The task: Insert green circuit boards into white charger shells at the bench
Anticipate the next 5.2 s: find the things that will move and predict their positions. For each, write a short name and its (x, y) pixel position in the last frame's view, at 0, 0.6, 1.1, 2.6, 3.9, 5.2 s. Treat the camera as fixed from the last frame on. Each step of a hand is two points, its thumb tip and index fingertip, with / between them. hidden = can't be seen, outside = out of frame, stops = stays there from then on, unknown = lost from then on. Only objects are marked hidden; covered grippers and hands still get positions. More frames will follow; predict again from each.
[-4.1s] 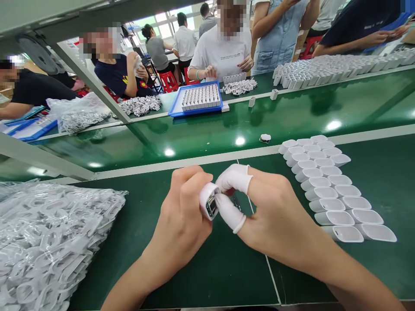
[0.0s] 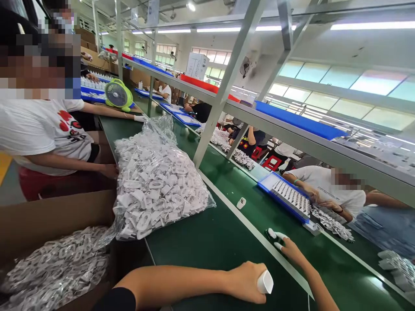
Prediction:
white charger shell: (265, 282) (267, 285) (240, 233) outside outside outside
green circuit board: (270, 235) (263, 228) (264, 267) outside outside (348, 307)
left hand: (264, 303)/(263, 282) (263, 300)/(268, 284) (252, 236)/(247, 233) outside outside outside
right hand: (269, 235)/(270, 233) (257, 226)/(262, 227) (261, 275)/(262, 258) outside outside outside/(361, 294)

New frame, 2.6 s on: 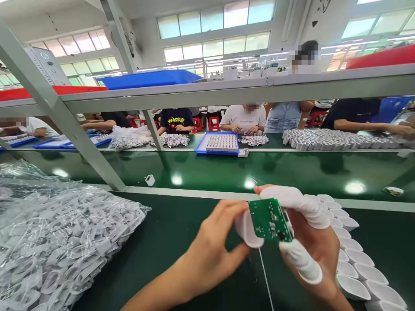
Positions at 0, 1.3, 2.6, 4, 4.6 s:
white charger shell: (248, 229) (228, 218) (230, 209) (220, 227) (217, 242)
green circuit board: (270, 219) (241, 234) (231, 212) (222, 231) (218, 247)
left hand: (248, 238)/(256, 209) (233, 233)/(237, 198) (234, 214)/(236, 201) (230, 232)/(211, 218) (222, 225)/(208, 236)
right hand: (280, 236)/(275, 201) (238, 252)/(241, 233) (224, 215)/(219, 199) (224, 244)/(224, 224) (219, 247)/(219, 235)

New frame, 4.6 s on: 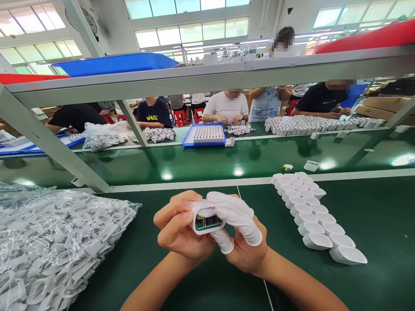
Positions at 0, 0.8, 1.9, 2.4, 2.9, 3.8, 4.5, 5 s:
white charger shell: (207, 217) (223, 208) (224, 212) (226, 216) (232, 202) (181, 176) hidden hidden
green circuit board: (208, 221) (229, 211) (233, 215) hidden hidden hidden hidden hidden
left hand: (211, 201)/(199, 213) (220, 206)/(224, 202) (225, 214)/(228, 199) (233, 220)/(230, 197) (239, 208)/(235, 188) (177, 167)/(176, 168) (108, 157)/(135, 179) (113, 160)/(136, 178)
right hand: (210, 224)/(208, 209) (238, 206)/(227, 207) (238, 208)/(230, 215) (232, 208)/(233, 217) unknown

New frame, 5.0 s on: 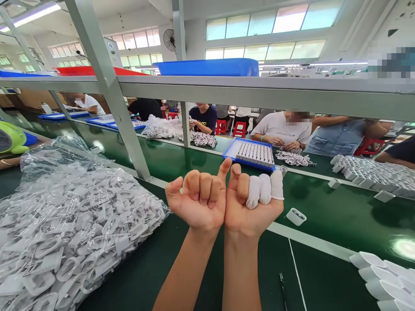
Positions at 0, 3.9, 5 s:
left hand: (181, 170)/(193, 197) outside/(234, 272) unknown
right hand: (274, 168)/(261, 203) (216, 269)/(218, 261) unknown

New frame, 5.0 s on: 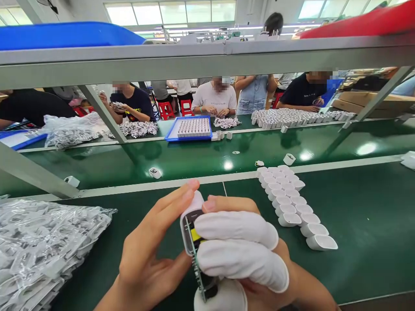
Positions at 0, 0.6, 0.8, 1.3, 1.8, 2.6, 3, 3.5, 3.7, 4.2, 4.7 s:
white charger shell: (192, 220) (188, 220) (189, 214) (202, 206) (197, 211) (179, 215) (181, 224) (185, 221) (185, 223) (185, 230) (180, 224)
green circuit board: hidden (195, 252) (194, 224) (200, 208) (196, 213) (179, 219) (181, 227) (185, 223) (185, 226) (185, 232) (180, 227)
left hand: (195, 236)/(194, 194) (191, 237)/(192, 195) (193, 222)/(191, 188) (201, 209)/(201, 187) (196, 207)/(196, 185) (209, 206)/(171, 217) (199, 213)/(165, 223) (196, 213)/(170, 220) (194, 214)/(169, 221) (195, 215)/(168, 228) (194, 208)/(163, 227)

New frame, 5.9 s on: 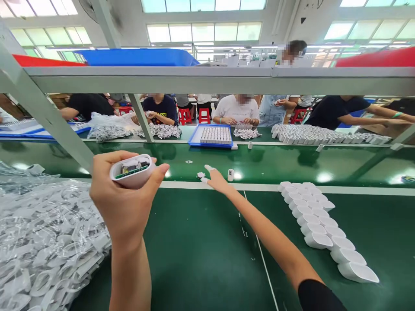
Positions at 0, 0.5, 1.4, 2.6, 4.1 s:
white charger shell: (132, 171) (128, 168) (222, 228) (229, 233) (238, 206)
green circuit board: (132, 168) (129, 167) (222, 231) (229, 236) (238, 208)
black tweezers: (243, 226) (253, 228) (274, 232) (269, 235) (278, 217)
left hand: (168, 163)/(138, 157) (166, 169)/(123, 145) (220, 222)/(225, 204) (229, 229)/(237, 202) (233, 200)/(256, 185)
right hand: (201, 174)/(203, 166) (202, 208)/(202, 196) (275, 230)/(267, 225) (278, 230)/(272, 228) (286, 214)/(277, 208)

